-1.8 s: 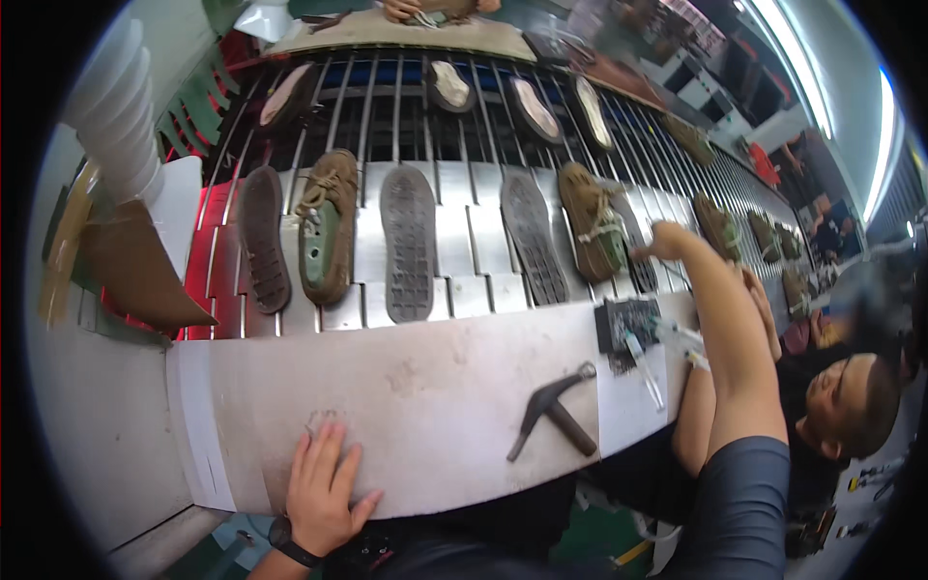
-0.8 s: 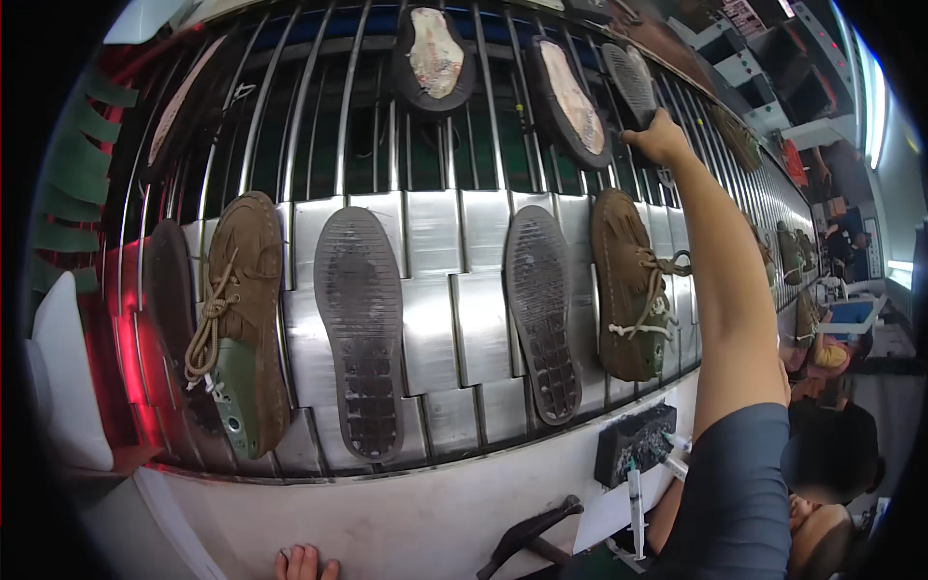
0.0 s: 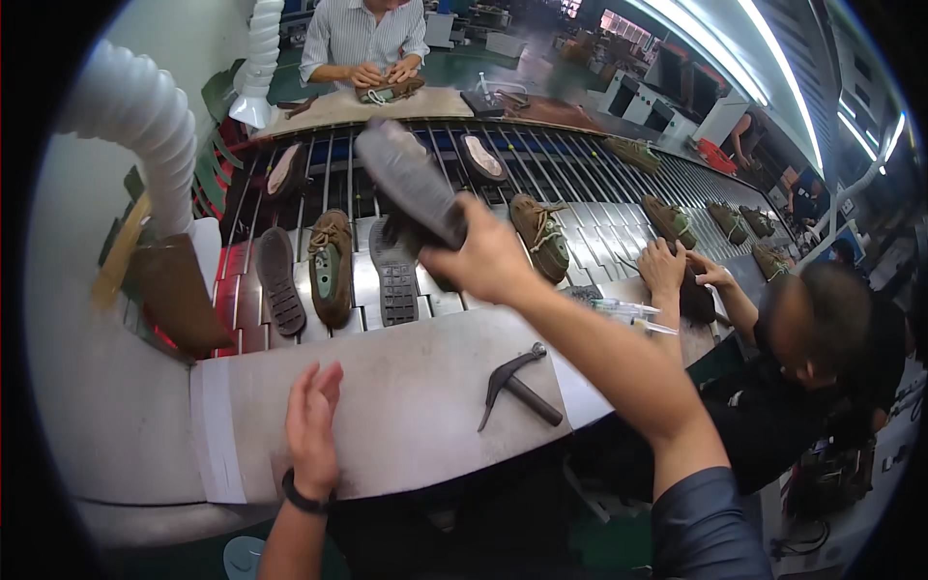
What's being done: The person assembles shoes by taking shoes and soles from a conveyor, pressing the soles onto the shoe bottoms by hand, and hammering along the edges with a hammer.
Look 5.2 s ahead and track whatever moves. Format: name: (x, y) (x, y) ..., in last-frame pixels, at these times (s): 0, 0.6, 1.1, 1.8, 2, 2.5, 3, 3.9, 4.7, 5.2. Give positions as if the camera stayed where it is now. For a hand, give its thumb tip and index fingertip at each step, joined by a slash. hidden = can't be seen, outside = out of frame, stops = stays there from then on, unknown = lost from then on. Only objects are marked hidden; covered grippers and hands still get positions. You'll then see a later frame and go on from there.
dark brown moccasin shoe on green last: (420, 220) (326, 410) (363, 434) (321, 424) (298, 421) (295, 413) (295, 422) (336, 414) (264, 412) (294, 454)
dark brown rubber sole: (412, 183) (485, 396) (505, 421) (400, 454) (377, 450) (374, 441) (369, 457) (396, 363) (339, 435) (303, 494)
left hand: (309, 391)/(317, 361) (267, 403)/(263, 328) (326, 372)/(319, 309) (279, 400)/(361, 326) (351, 466)/(367, 332) (381, 482)/(368, 350) (338, 418)/(361, 365) (289, 256)/(370, 256) (282, 429)/(304, 333) (246, 486)/(257, 425)
right hand: (425, 254)/(461, 202) (467, 400)/(457, 401) (508, 414)/(483, 407) (407, 483)/(382, 453) (397, 466)/(377, 441) (394, 469)/(372, 454) (389, 480)/(372, 459) (414, 351)/(390, 337) (379, 441)/(364, 415) (338, 499)/(350, 490)

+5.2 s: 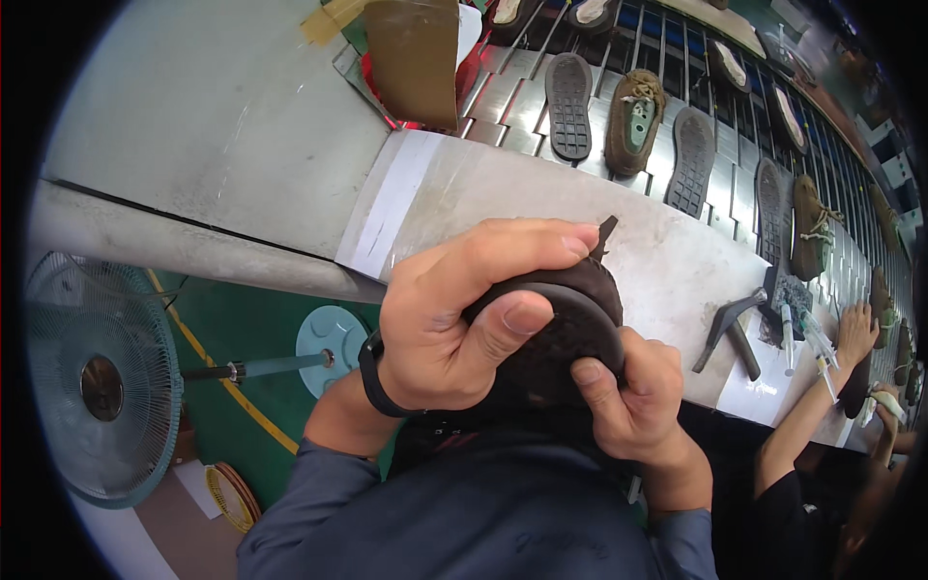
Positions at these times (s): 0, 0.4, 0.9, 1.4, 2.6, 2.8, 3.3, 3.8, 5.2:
dark brown moccasin shoe on green last: (580, 290) (545, 282) (529, 286) (566, 250) (559, 258) (580, 242) (592, 210) (587, 205) (541, 214)
dark brown rubber sole: (554, 341) (519, 332) (490, 337) (552, 310) (577, 295) (610, 303) (633, 270) (617, 243) (582, 187)
left hand: (541, 315)/(568, 234) (489, 260)/(515, 237) (485, 280)/(468, 241) (500, 303)/(488, 276) (631, 223)/(617, 171) (645, 211)/(654, 165) (615, 284)/(626, 133) (626, 311)/(631, 141) (538, 50)/(565, 79)
right hand: (566, 358)/(580, 353) (543, 351)/(564, 341) (512, 345)/(536, 338) (554, 308)/(576, 296) (664, 307)/(676, 289) (690, 321)/(716, 290) (572, 281)/(661, 260) (582, 281)/(621, 236) (568, 190)/(556, 116)

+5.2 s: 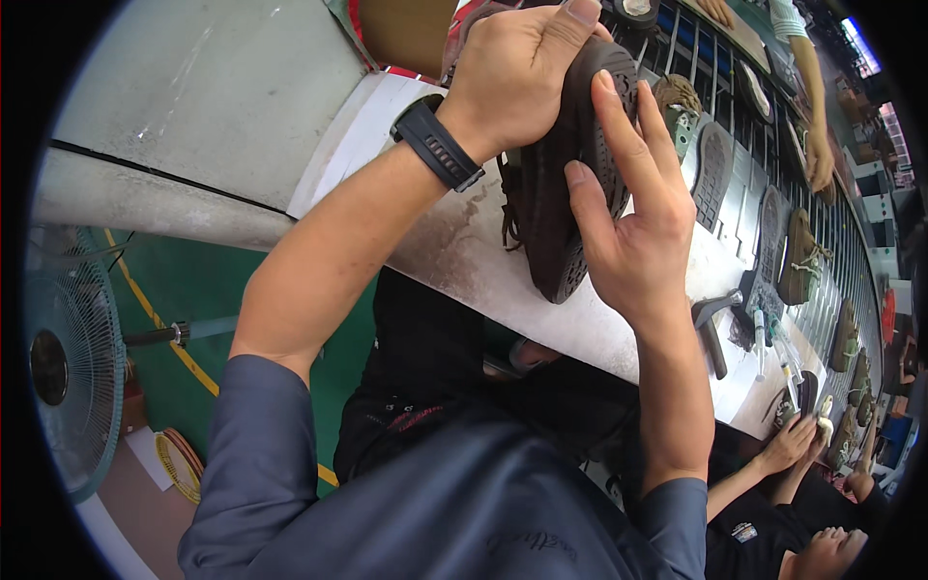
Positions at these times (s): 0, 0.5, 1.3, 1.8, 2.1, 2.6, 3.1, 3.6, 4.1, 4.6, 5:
dark brown moccasin shoe on green last: (551, 188) (554, 198) (574, 242) (443, 314) (503, 282) (505, 282) (506, 277) (533, 264) (561, 268) stops
dark brown rubber sole: (603, 167) (604, 234) (545, 299) (452, 354) (505, 316) (510, 310) (516, 303) (546, 287) (577, 297) stops
left hand: (588, 7)/(599, 47) (611, 292)/(613, 124) (547, 329)/(550, 233) (406, 384)/(389, 306) (476, 338)/(465, 267) (482, 322)/(480, 275) (490, 309)/(485, 279) (510, 306)/(507, 276) (547, 332)/(566, 225) (542, 329)/(563, 223) (543, 327)/(559, 222)
right hand: (584, 166)/(594, 82) (619, 245)/(664, 185) (553, 288)/(601, 254) (484, 343)/(504, 300) (528, 309)/(538, 281) (532, 303)/(543, 287) (532, 303)/(544, 282) (556, 290)/(560, 242) (653, 180)/(638, 171) (629, 181)/(632, 167) (613, 199)/(642, 170)

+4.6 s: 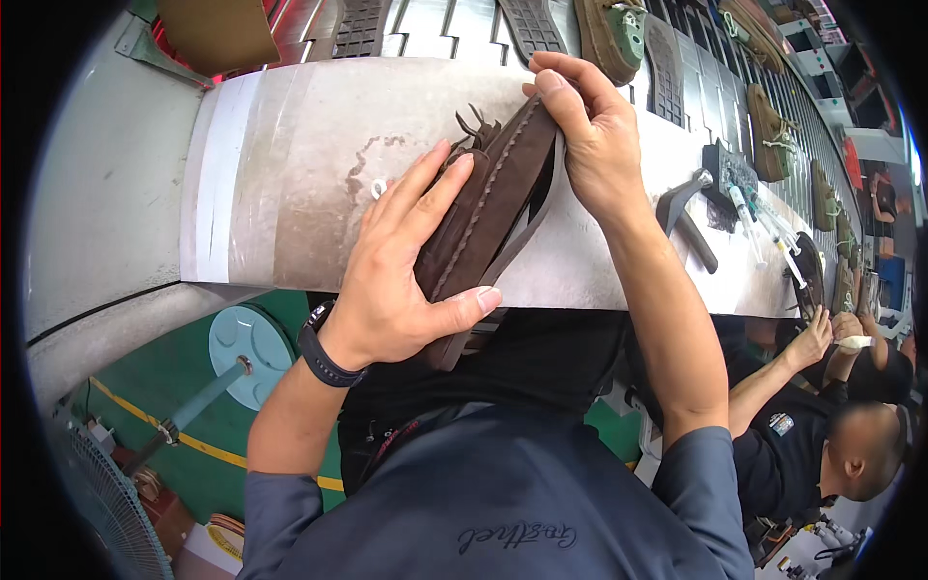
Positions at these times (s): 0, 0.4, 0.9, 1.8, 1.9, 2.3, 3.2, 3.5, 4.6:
dark brown moccasin shoe on green last: (486, 206) (487, 212) (472, 209) (482, 228) (483, 227) (481, 228) (470, 249) (466, 253) (407, 218)
dark brown rubber sole: (522, 235) (525, 236) (510, 238) (513, 259) (513, 258) (509, 265) (499, 258) (497, 273) (450, 179)
left hand: (487, 294)/(466, 156) (487, 291)/(460, 156) (496, 290)/(440, 163) (500, 289)/(443, 165) (502, 288)/(444, 165) (524, 307)/(446, 164) (520, 356)/(434, 221) (512, 338)/(441, 224) (260, 111)/(285, 79)
right hand: (535, 76)/(534, 61) (520, 104)/(548, 61) (510, 99)/(530, 59) (498, 117)/(508, 77) (496, 122)/(509, 81) (483, 146)/(498, 101) (488, 156)/(523, 86) (434, 151)/(447, 108) (546, 206)/(531, 225)

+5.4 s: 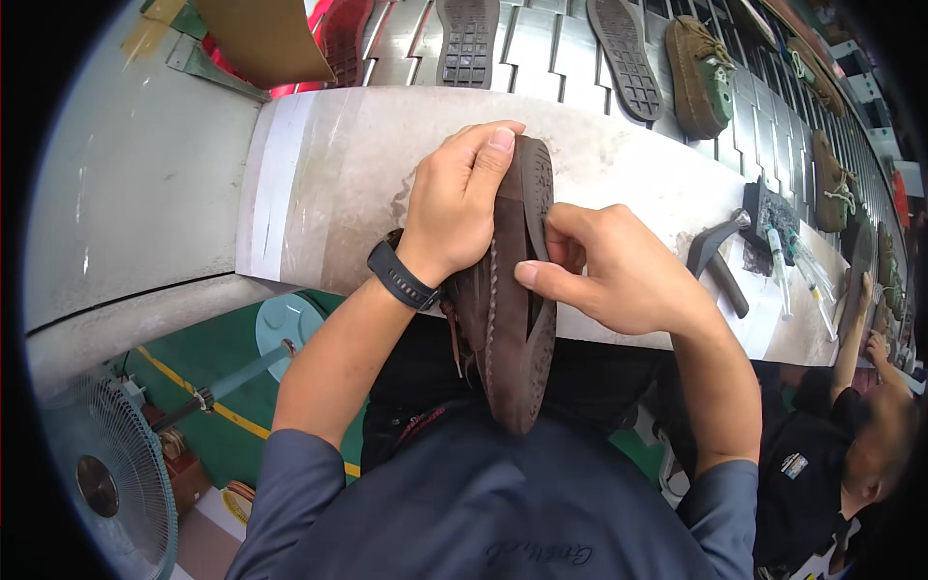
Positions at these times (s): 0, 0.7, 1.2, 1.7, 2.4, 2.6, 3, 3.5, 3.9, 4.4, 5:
dark brown moccasin shoe on green last: (496, 283) (496, 283) (503, 282) (507, 285) (508, 294) (512, 289) (515, 296) (522, 298) (507, 280) (519, 281) (510, 248)
dark brown rubber sole: (541, 283) (541, 275) (545, 279) (540, 283) (544, 303) (546, 285) (540, 286) (554, 310) (547, 285) (561, 290) (554, 255)
cobbler's hammer: (713, 257) (713, 257) (713, 257) (713, 257) (713, 257) (713, 257) (713, 257) (713, 257) (708, 260) (646, 476) (644, 242)
left hand: (501, 128)/(515, 129) (505, 128)/(517, 127) (508, 133)/(523, 132) (509, 193)/(494, 129) (505, 189)/(492, 128) (506, 182)/(497, 126) (513, 185)/(498, 126) (509, 182)/(499, 125) (488, 366)/(532, 310) (538, 326)/(566, 283) (548, 370)/(559, 303)
right hand: (525, 272)/(577, 266) (550, 149)/(565, 193) (497, 84)/(495, 102) (610, 170)/(547, 129) (509, 156)/(528, 123) (600, 209)/(558, 144) (582, 213)/(549, 155) (483, 169)/(537, 103) (718, 260)/(724, 224) (615, 439)/(636, 415) (594, 215)/(600, 215)

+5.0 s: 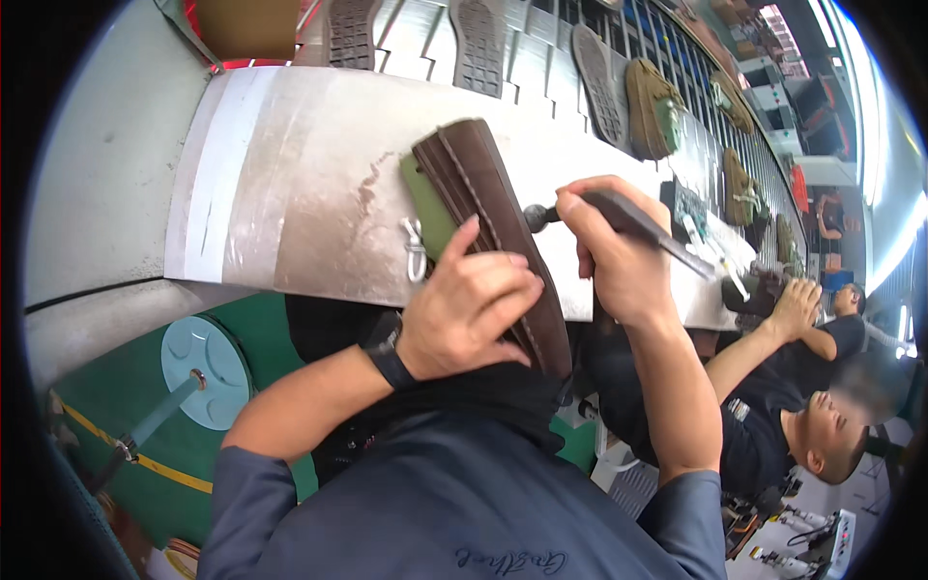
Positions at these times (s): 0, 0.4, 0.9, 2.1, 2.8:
dark brown moccasin shoe on green last: (478, 239) (476, 229) (471, 233) (483, 172) (466, 172)
dark brown rubber sole: (522, 244) (524, 230) (512, 219) (526, 171) (503, 169)
cobbler's hammer: (621, 225) (599, 178) (587, 144) (623, 260) (620, 267)
left hand: (521, 353)/(536, 285) (544, 349)/(542, 292) (533, 299)/(550, 281) (517, 187)/(432, 90) (499, 162)/(422, 94)
right hand: (573, 205)/(570, 206) (552, 171)/(550, 164) (527, 139)/(520, 135) (596, 223)/(579, 218) (604, 246)/(580, 227)

